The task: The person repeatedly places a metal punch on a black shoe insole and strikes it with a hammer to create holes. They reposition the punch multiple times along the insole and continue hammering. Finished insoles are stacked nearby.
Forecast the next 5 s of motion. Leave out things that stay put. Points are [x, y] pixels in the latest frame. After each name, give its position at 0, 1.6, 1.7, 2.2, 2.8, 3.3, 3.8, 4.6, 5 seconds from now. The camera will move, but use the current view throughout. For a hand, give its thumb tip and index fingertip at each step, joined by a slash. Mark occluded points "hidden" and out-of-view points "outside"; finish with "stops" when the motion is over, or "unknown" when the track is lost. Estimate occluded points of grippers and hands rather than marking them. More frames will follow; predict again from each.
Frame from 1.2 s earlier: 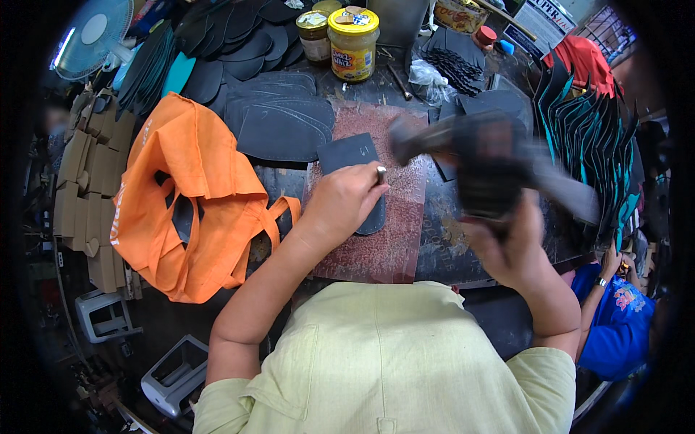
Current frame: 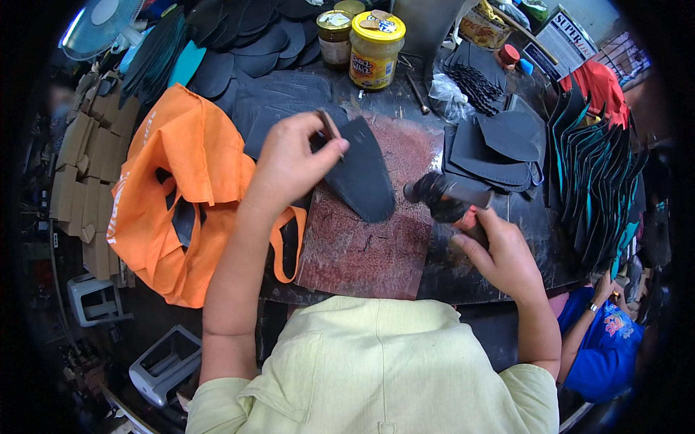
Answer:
tape-wrapped hammer: [454, 204] [445, 158] [475, 150] [450, 160] [443, 168] [433, 181] [434, 185] [558, 183] [454, 184]
metal punch: [330, 128] [367, 149] [369, 148] [370, 151] [373, 155] hidden hidden [384, 175] [378, 175]
black insole: [358, 171] [345, 154] stops
left hand: [340, 143]/[332, 145] [379, 165]/[367, 163] [381, 164]/[367, 163] [379, 169]/[372, 163] [383, 175]/[373, 167] [389, 179]/[379, 170] [390, 187]/[381, 179] [388, 193]/[379, 184] [386, 193]/[374, 186]
right hand: [459, 242]/[465, 206] [458, 211]/[464, 161] [472, 210]/[491, 151] [461, 212]/[468, 165] [464, 219]/[471, 181] [459, 227]/[461, 179] [456, 231]/[459, 183] [481, 235]/[505, 173] [470, 238]/[476, 193]

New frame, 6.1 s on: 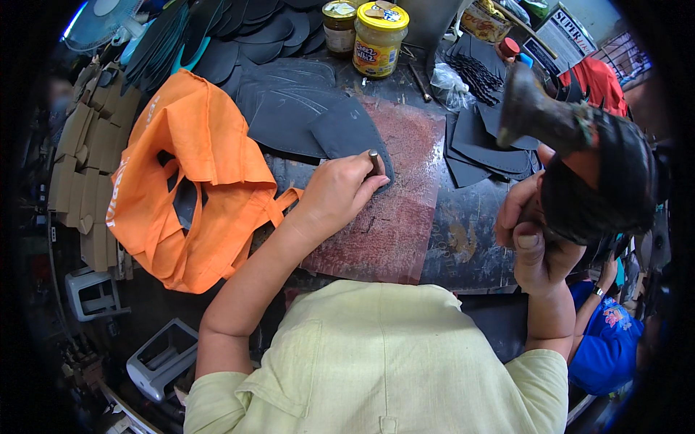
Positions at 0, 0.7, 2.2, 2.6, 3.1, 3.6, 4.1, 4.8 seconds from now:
tape-wrapped hammer: [589, 179] [507, 149] [464, 177] [464, 177] [464, 177] [453, 176] [473, 166] [461, 168]
metal punch: [377, 163] [368, 164] [373, 50] [384, 73] [367, 85] [343, 167] [349, 134] [375, 125]
black insole: [351, 141] [351, 141] [379, 83] [396, 108] [385, 121] [363, 195] [362, 189] [363, 196]
left hand: [384, 179]/[378, 174] [381, 181]/[371, 176] [384, 68]/[369, 63] [399, 84]/[386, 81] [385, 95]/[376, 96] [351, 179]/[345, 179] [361, 150]/[357, 148] [381, 139]/[371, 134]
right hand: [503, 221]/[532, 173] [500, 209]/[511, 152] [234, 359]/[229, 336] [246, 376]/[240, 345] [259, 385]/[259, 358] [457, 201]/[465, 171] [474, 198]/[482, 173] [465, 207]/[471, 168]

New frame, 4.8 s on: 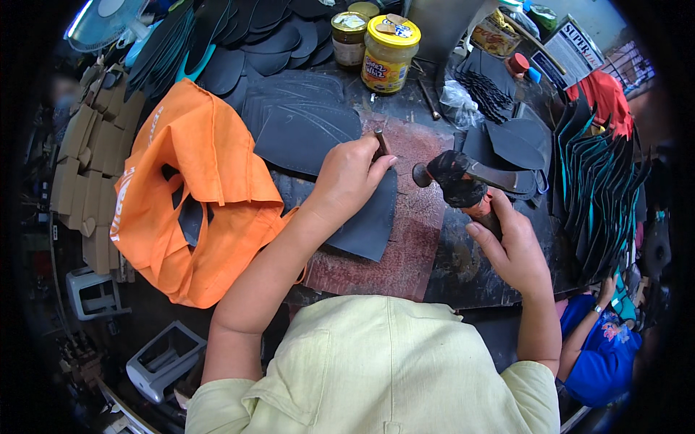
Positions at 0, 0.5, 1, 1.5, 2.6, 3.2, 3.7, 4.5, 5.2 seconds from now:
tape-wrapped hammer: [467, 189] [436, 171] [578, 149] [507, 144] [533, 164] [442, 186] [439, 194] [481, 194] [466, 208]
metal punch: [382, 143] [385, 147] [387, 150] [388, 153] [393, 166] hidden hidden [390, 189] [383, 191]
left hand: [389, 158]/[378, 152] [399, 167]/[389, 157] [396, 165]/[385, 161] [396, 170]/[382, 164] [397, 181]/[387, 175] [398, 188]/[387, 180] [394, 194]/[383, 189] [394, 204]/[386, 195] [390, 210]/[382, 200]
right hand: [470, 230]/[478, 192] [455, 212]/[467, 176] [511, 207]/[540, 142] [483, 209]/[502, 156] [469, 223]/[497, 171] [461, 231]/[469, 193] [460, 241]/[468, 198] [455, 249]/[474, 205] [476, 252]/[487, 215]

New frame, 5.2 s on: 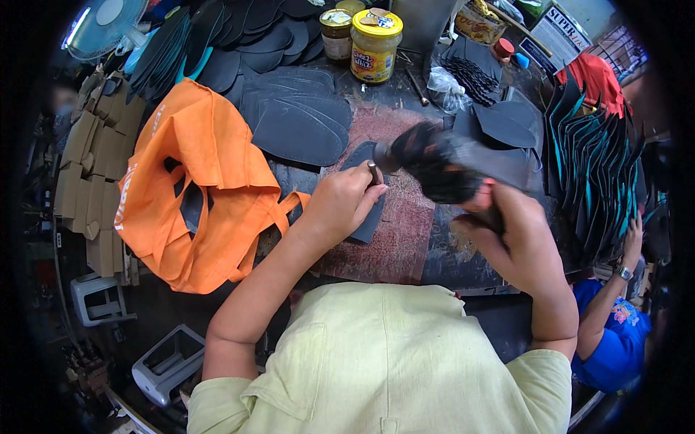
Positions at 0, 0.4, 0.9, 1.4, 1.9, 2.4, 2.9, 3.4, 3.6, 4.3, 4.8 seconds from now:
tape-wrapped hammer: [451, 174] [438, 189] [453, 187] [463, 191] [473, 204] [473, 204] [473, 204] [473, 204] [479, 209] [454, 168] [446, 149]
metal punch: [376, 174] [373, 176] [372, 183] [353, 181] [277, 128] [264, 134] [272, 135] [358, 125] [367, 125] [387, 142] [390, 146]
black insole: [365, 206] [364, 197] [363, 193] [367, 191] [356, 193] [370, 204] [482, 120] stops
black insole: [296, 133] [296, 133] [296, 133] [296, 133] [296, 133] [296, 133] [309, 144] [369, 175] [376, 177] [379, 185] [380, 182]
left hand: [383, 191]/[375, 182] [384, 197]/[376, 189] [381, 200]/[372, 194] [363, 197]/[359, 189] [285, 138]/[277, 137] [272, 142]/[266, 141] [280, 143]/[273, 142] [367, 141]/[361, 138] [373, 139]/[366, 134] [391, 155]/[383, 153] [399, 166]/[393, 156]
right hand: [468, 223]/[475, 183] [462, 232]/[468, 199] [470, 235]/[474, 190] [475, 229]/[484, 203] [451, 211]/[464, 159] [405, 191]/[405, 168] [468, 189]/[475, 156] [485, 235]/[500, 209] [489, 238]/[501, 219] [463, 208]/[470, 174] [451, 200]/[463, 176]

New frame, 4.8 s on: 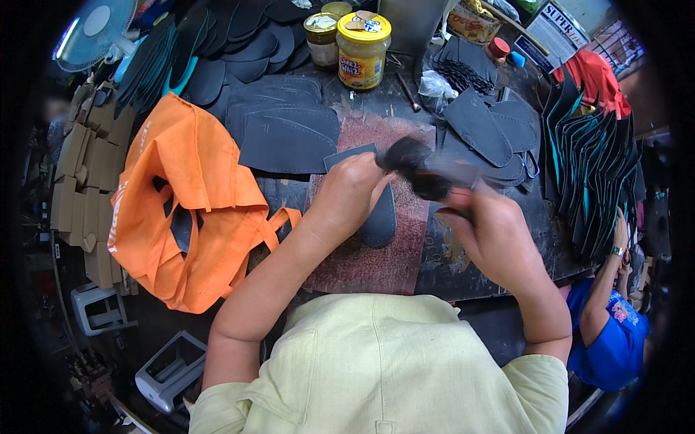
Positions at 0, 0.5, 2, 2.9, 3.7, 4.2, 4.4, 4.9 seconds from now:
tape-wrapped hammer: [434, 178] [556, 185] [517, 194] [499, 210] [455, 231] [432, 210] [448, 195] [491, 161]
metal punch: [380, 157] [383, 161] [382, 174] [384, 183] [343, 131] [369, 149] [370, 149] [382, 157]
black insole: [369, 197] [369, 197] [367, 196] [364, 193] [366, 177] [346, 159] stops
left hand: [389, 178]/[383, 168] [389, 176]/[379, 171] [388, 191]/[379, 182] [389, 199]/[382, 192] [353, 150]/[341, 144] [377, 161]/[372, 160] [377, 160]/[370, 158] [385, 169]/[375, 164]
right hand: [443, 216]/[456, 190] [478, 227]/[497, 173] [466, 229]/[483, 185] [472, 240]/[490, 190] [455, 257]/[465, 228] [444, 238]/[451, 206] [460, 226]/[466, 189] [455, 210]/[472, 163]

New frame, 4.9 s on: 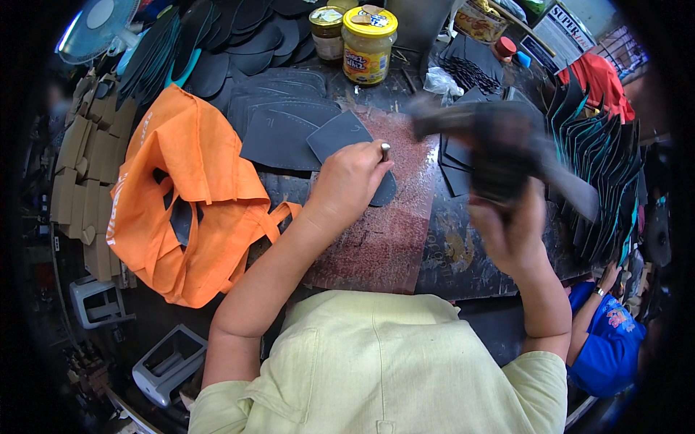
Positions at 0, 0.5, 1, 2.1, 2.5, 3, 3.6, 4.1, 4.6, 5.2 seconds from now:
tape-wrapped hammer: [502, 157] [521, 146] [503, 157] [478, 167] [533, 167] [519, 172] [543, 175] [547, 172] [515, 160] [451, 196]
metal punch: [386, 153] [381, 150] [384, 154] [396, 170] [388, 167] [384, 170] [384, 177] [377, 177] [368, 175] [389, 158]
left hand: [388, 165]/[379, 160] [389, 164]/[376, 159] [389, 170]/[379, 160] [399, 184]/[386, 177] [397, 184]/[383, 177] [392, 188]/[381, 181] [392, 194]/[381, 188] [387, 195]/[379, 188] [380, 193]/[371, 189] [375, 182]/[381, 167]
right hand: [460, 208]/[478, 161] [473, 214]/[498, 151] [464, 213]/[483, 161] [452, 221]/[470, 176] [482, 222]/[503, 172] [476, 226]/[490, 186] [464, 233]/[493, 184] [480, 233]/[507, 178] [492, 227]/[516, 178] [456, 237]/[468, 205]

